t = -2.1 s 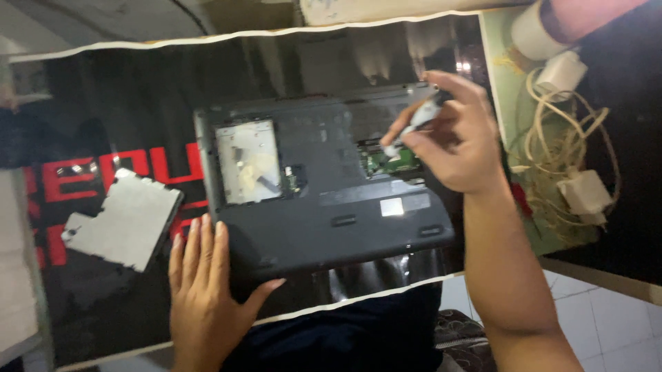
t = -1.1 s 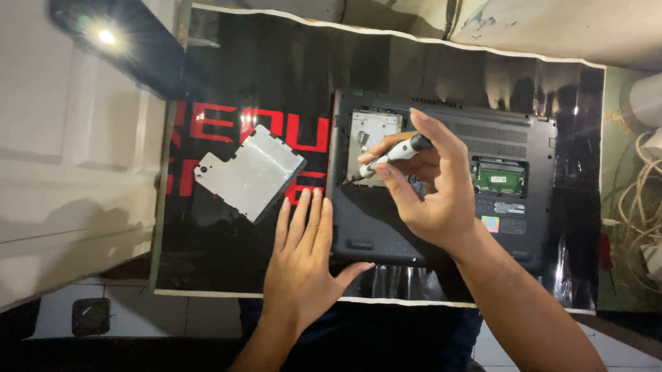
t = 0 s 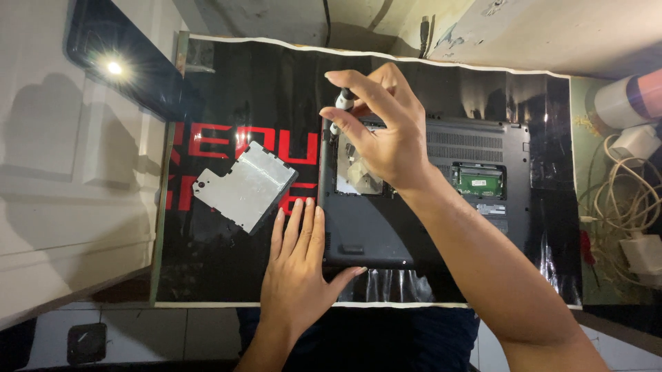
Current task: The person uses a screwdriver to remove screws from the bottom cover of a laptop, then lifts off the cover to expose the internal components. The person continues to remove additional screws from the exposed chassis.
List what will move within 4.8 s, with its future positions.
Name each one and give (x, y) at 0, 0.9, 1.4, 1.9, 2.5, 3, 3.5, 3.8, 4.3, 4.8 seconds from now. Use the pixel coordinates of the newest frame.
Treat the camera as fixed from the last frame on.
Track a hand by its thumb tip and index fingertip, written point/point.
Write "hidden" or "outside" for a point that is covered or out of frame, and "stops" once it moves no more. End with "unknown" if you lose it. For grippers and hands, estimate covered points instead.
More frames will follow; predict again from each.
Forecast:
white and black screwdriver: (341, 109) (341, 110) (332, 99) (340, 105) (358, 102) (396, 109) (403, 170) (457, 205) (458, 202) (413, 188)
left hand: (364, 266)/(320, 209) (344, 124)/(320, 123) (337, 120)/(317, 116) (342, 125)/(334, 117) (322, 187)/(312, 157) (319, 175)/(311, 155) (330, 189)/(327, 183) (252, 233)/(243, 225) (219, 256)/(213, 241) (235, 250)/(231, 231)
right hand: (324, 113)/(334, 83) (325, 122)/(326, 94) (332, 110)/(321, 78) (346, 110)/(322, 80) (348, 112)/(358, 63) (400, 112)/(434, 63) (414, 172)/(444, 143) (468, 206)/(505, 179) (471, 204)/(507, 178) (421, 190)/(461, 159)

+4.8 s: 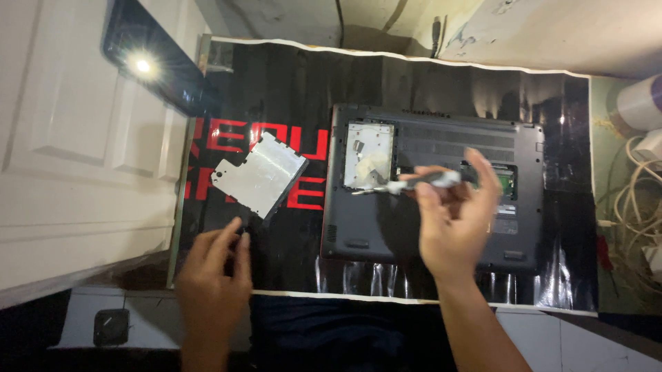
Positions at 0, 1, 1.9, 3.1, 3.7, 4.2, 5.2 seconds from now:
white and black screwdriver: (416, 184) (329, 176) (340, 173) hidden hidden (349, 181) (425, 270)
left hand: (244, 239)/(241, 221) (330, 254)/(319, 235) (329, 253)/(318, 238) (319, 245)/(315, 239) (319, 245)/(315, 239) (317, 245)/(315, 239) (330, 256)/(315, 277)
right hand: (424, 186)/(464, 155) (326, 180)/(308, 157) (337, 183)/(320, 155) (365, 176)/(346, 178) (375, 176)/(346, 188) (383, 178)/(360, 183) (441, 280)/(450, 269)

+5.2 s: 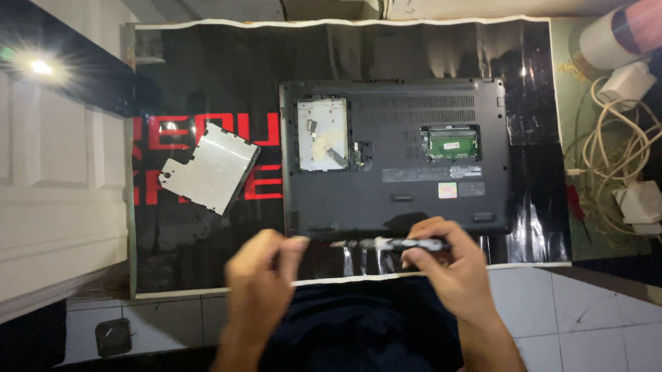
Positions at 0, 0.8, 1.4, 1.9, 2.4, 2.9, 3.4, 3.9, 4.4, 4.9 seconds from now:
white and black screwdriver: (396, 244) (460, 226) (329, 216) (314, 211) (298, 216) (278, 222) hidden hidden hidden hidden
left hand: (295, 242)/(282, 266) (200, 236)/(190, 229) (311, 248)/(281, 207) (303, 232)/(282, 204) (296, 228)/(279, 200) (265, 231)/(264, 206) (285, 220)/(284, 214) (287, 219)/(281, 214) (291, 223)/(265, 213) (292, 215)/(275, 200)
right hand: (413, 251)/(420, 240) (474, 228)/(506, 208) (332, 224)/(347, 177) (313, 217)/(312, 178) (295, 225)/(276, 219) (282, 224)/(256, 222) (274, 244)/(244, 231) (269, 247)/(239, 235) (259, 252)/(236, 230) (250, 238)/(228, 231)

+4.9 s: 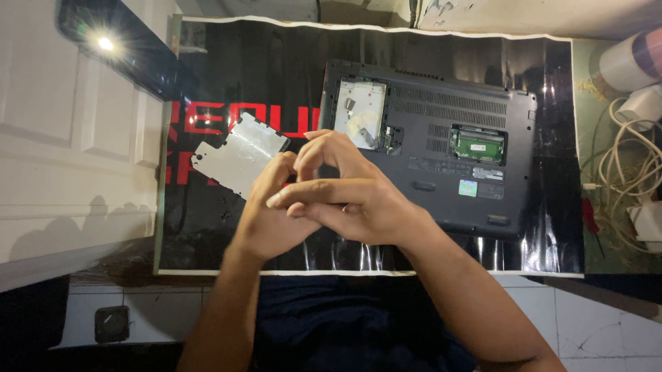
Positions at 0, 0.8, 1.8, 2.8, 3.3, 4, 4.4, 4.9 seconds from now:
white and black screwdriver: hidden hidden (337, 186) (469, 212) (454, 216) (421, 206) (418, 207) (415, 207)
left hand: (321, 203)/(307, 187) (323, 208)/(314, 187) (312, 225)/(301, 202) (236, 228)/(234, 216) (275, 236)/(268, 232) (374, 313)/(356, 319) (380, 276)/(375, 253) (380, 273)/(377, 252)
right hand: (292, 213)/(275, 204) (302, 207)/(277, 197) (350, 187)/(334, 156) (493, 218)/(531, 192) (470, 226)/(499, 202) (422, 216)/(427, 202) (435, 212)/(442, 231) (453, 213)/(443, 218)

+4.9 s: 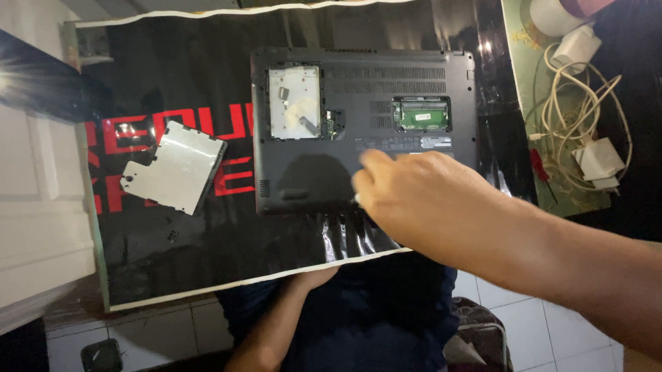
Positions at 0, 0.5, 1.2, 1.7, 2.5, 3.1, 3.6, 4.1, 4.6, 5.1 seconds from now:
white and black screwdriver: (358, 198) hidden hidden hidden hidden (365, 195) (379, 202) (375, 203) (407, 194) (442, 192)
left hand: (354, 260)/(349, 240) (337, 256)/(334, 238) (334, 253)/(332, 236) (334, 255)/(333, 238) (356, 267)/(354, 249) (363, 281)/(362, 276) (351, 266)/(347, 262) (352, 210)/(350, 197) (352, 207)/(349, 198) (330, 220)/(330, 224)
right hand: (396, 197)/(386, 205) (390, 217)/(372, 191) (382, 215)/(389, 195) (403, 192)/(397, 198) (385, 223)/(383, 197) (419, 198)/(367, 201) (369, 211)/(405, 201) (382, 214)/(387, 205) (393, 202)/(418, 177) (445, 193)/(508, 162)

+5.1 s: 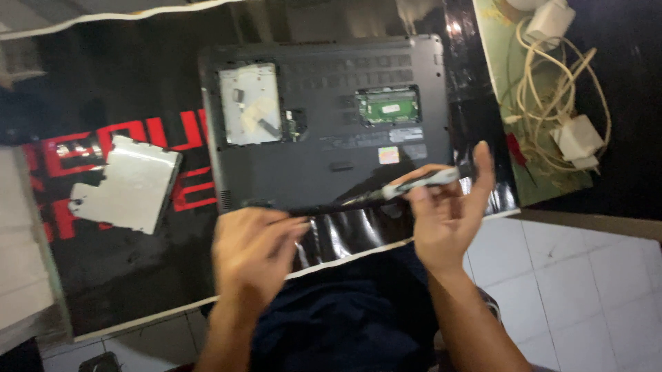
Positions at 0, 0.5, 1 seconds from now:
white and black screwdriver: (414, 185) (473, 186) (474, 189)
left hand: (298, 224)/(298, 228) (151, 258)/(139, 253) (150, 261)/(134, 256)
right hand: (417, 185)/(480, 149) (478, 189)/(535, 163) (467, 197)/(516, 174)

